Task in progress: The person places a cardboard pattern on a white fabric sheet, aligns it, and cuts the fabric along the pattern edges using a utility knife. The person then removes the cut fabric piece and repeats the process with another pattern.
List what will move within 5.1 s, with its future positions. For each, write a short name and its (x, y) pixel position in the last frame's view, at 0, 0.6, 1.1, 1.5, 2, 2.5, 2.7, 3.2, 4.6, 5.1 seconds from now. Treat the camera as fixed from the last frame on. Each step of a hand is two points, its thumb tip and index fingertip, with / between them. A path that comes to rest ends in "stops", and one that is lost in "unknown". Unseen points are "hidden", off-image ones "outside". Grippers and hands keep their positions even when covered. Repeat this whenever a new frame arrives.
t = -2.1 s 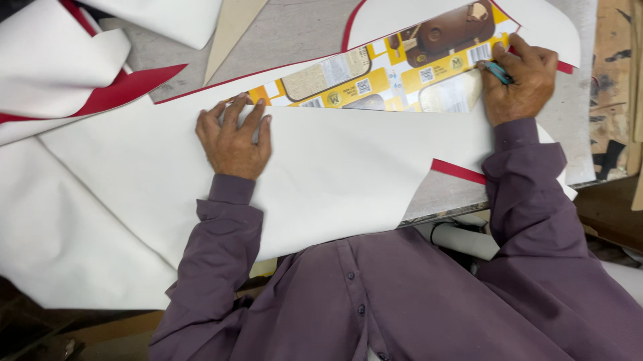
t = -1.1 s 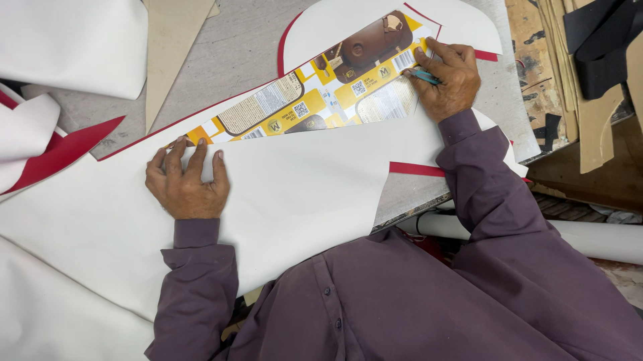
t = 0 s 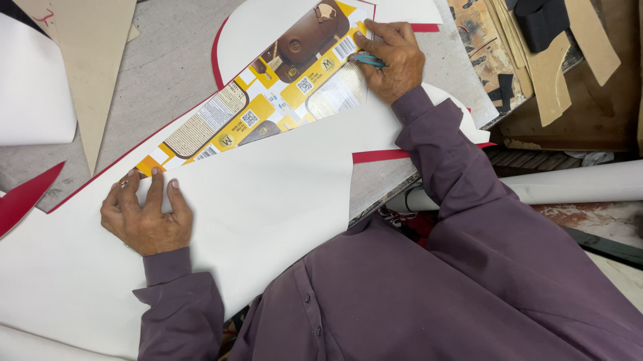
teal utility knife: (367, 59) (370, 57) (302, 82) (212, 147) (223, 144) (326, 114) (369, 97) (389, 76) (359, 102) (361, 103)
left hand: (169, 189)/(159, 178) (167, 185)/(163, 173) (150, 157)/(191, 132) (164, 148)/(206, 122) (159, 145)/(206, 119) (161, 151)/(205, 121) (161, 152)/(205, 119) (165, 151)/(199, 127) (195, 185)/(152, 175) (196, 189)/(156, 180)
right hand: (352, 60)/(358, 37) (362, 53)/(364, 34) (306, 90)/(298, 73) (230, 148)/(202, 147) (237, 148)/(213, 144) (339, 115)/(317, 112) (379, 96)/(361, 95) (373, 81)/(370, 57) (340, 98)/(342, 69) (341, 100)/(341, 71)

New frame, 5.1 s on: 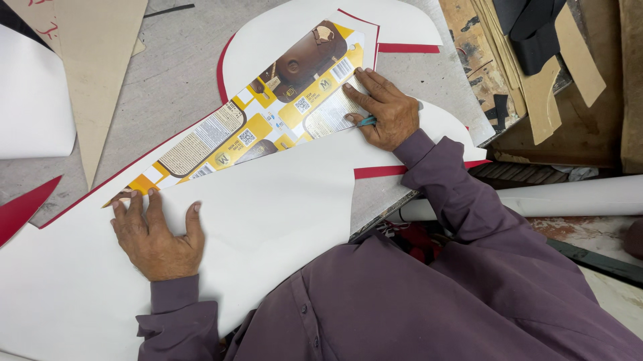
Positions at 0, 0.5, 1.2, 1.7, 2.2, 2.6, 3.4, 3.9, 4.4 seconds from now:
teal utility knife: (366, 121) (417, 70) (415, 53) (396, 23) (387, 25) (388, 23) (250, 22) (172, 102) (87, 188)
curved white fabric piece with red edge: (256, 45) (256, 45) (256, 45) (256, 45) (256, 45) (256, 45) (248, 57) (213, 15) (179, 15)
left hand: (196, 205)/(154, 197) (196, 205)/(155, 199) (194, 205)/(155, 199) (196, 202)/(155, 191) (198, 199)/(154, 188) (199, 198)/(154, 188) (196, 197)/(167, 180) (192, 192)/(160, 175) (185, 189)/(159, 188)
right hand: (345, 117)/(346, 89) (399, 9)/(381, 29) (394, 13)/(372, 37) (366, 35)/(367, 23) (359, 45)/(366, 32) (361, 45)/(367, 32) (249, 55)/(247, 31) (223, 12)/outside (105, 182)/(81, 184)

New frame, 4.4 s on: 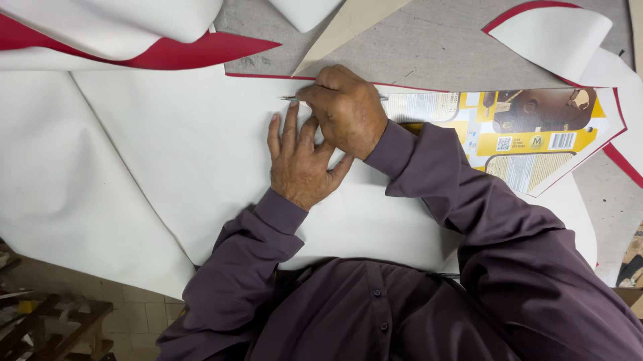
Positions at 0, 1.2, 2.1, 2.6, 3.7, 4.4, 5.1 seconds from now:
yellow printed cardboard pattern: (472, 133) (472, 133) (467, 149) (465, 147) (466, 144) (461, 141) (459, 142)
teal utility knife: (299, 97) hidden (526, 210) (522, 210) (517, 200) (517, 190) (274, 100)
large white fabric sheet with red backing: (352, 211) (352, 211) (366, 213) (362, 212) (360, 206) (343, 196) (343, 196)
left hand: (354, 151)/(332, 133) (355, 159)/(343, 126) (331, 164)/(336, 145) (327, 163)/(335, 140) (325, 146)/(335, 125) (298, 115)/(340, 102) (296, 95)/(331, 97)
right hand: (314, 102)/(301, 92) (508, 109)/(499, 105) (493, 202)/(534, 184) (500, 198)/(532, 181) (492, 191)/(522, 175) (487, 185)/(527, 166) (289, 108)/(274, 90)

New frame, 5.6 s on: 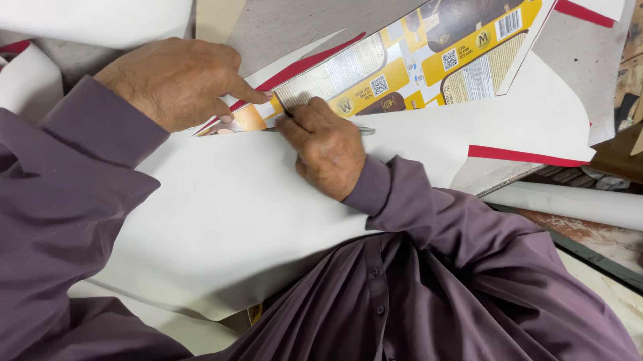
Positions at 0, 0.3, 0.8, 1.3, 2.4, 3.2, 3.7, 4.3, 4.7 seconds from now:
yellow printed cardboard pattern: (414, 72) (414, 72) (453, 6) (455, 17) (455, 17) (455, 17) (455, 17) (455, 17) hidden
teal utility knife: (283, 128) (373, 116) (473, 56) (404, 122) (362, 109) (335, 79) (307, 115) hidden hidden
tapered white fabric piece: hidden hidden (507, 87) (507, 87) (507, 87) (329, 139) (448, 113) outside hidden
thin white and red fabric strip: (301, 58) (301, 58) (318, 66) (323, 69) (301, 75) (202, 94) (230, 102) (264, 87) (244, 1)
left hand: (229, 123)/(261, 103) (253, 140)/(275, 104) (314, 91)/(294, 61) (321, 107)/(307, 85) (321, 97)/(306, 68) (216, 126)/(161, 76) (222, 141)/(216, 132) (275, 135)/(259, 118) (531, 184)/(508, 76)
right hand: (308, 144)/(279, 120) (394, 122)/(373, 111) (461, 58)/(477, 12) (415, 129)/(402, 116) (393, 117)/(368, 104) (332, 104)/(325, 79) (313, 127)/(309, 107) (590, 65)/(616, 34) unknown

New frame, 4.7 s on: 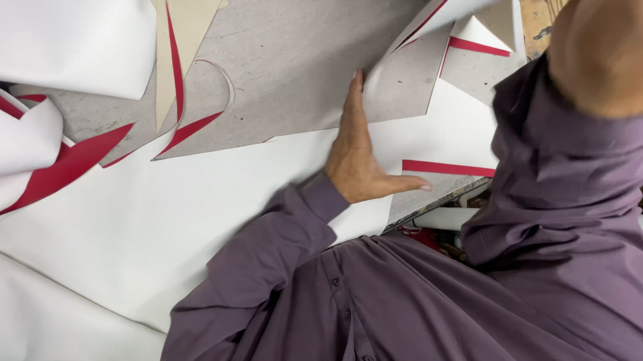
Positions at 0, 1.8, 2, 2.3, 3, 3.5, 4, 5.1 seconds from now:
yellow printed cardboard pattern: hidden hidden (480, 30) (376, 111) (282, 120) (281, 121) (278, 122) (280, 101)
teal utility knife: hidden hidden (587, 40) (399, 161) (465, 33) (454, 31) (468, 31) (461, 17)
large white fabric sheet with red backing: (241, 191) (278, 187) (353, 169) stops
left hand: (418, 178)/(352, 85) (205, 137)/(159, 101) (279, 143)/(215, 94) (268, 154)/(251, 112) (200, 164)/(183, 109) (195, 165)/(177, 113) (191, 169)/(177, 114) (353, 115)/(341, 82)

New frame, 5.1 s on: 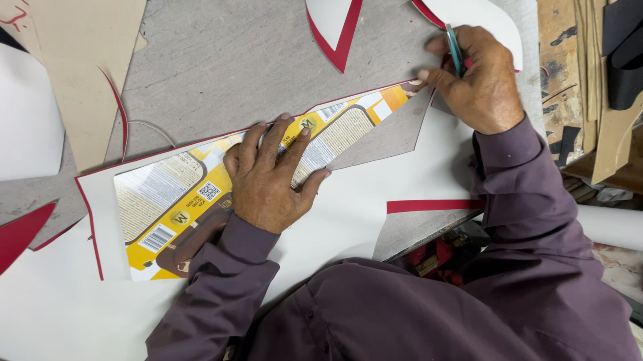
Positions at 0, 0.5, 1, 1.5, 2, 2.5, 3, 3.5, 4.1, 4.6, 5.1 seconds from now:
teal utility knife: (454, 50) (313, 110) (322, 106) (396, 83) (344, 106) (356, 98) (389, 86) (350, 100) (380, 91) (598, 76) (400, 154)
right hand: (425, 71)/(435, 54) (335, 111)/(323, 107) (343, 104)/(333, 103) (409, 77)/(409, 81) (362, 105)/(355, 102) (378, 96)/(367, 94) (394, 86)/(388, 88) (358, 99)/(361, 100) (400, 88)/(389, 86) (500, 76)/(488, 69) (387, 138)/(371, 124)

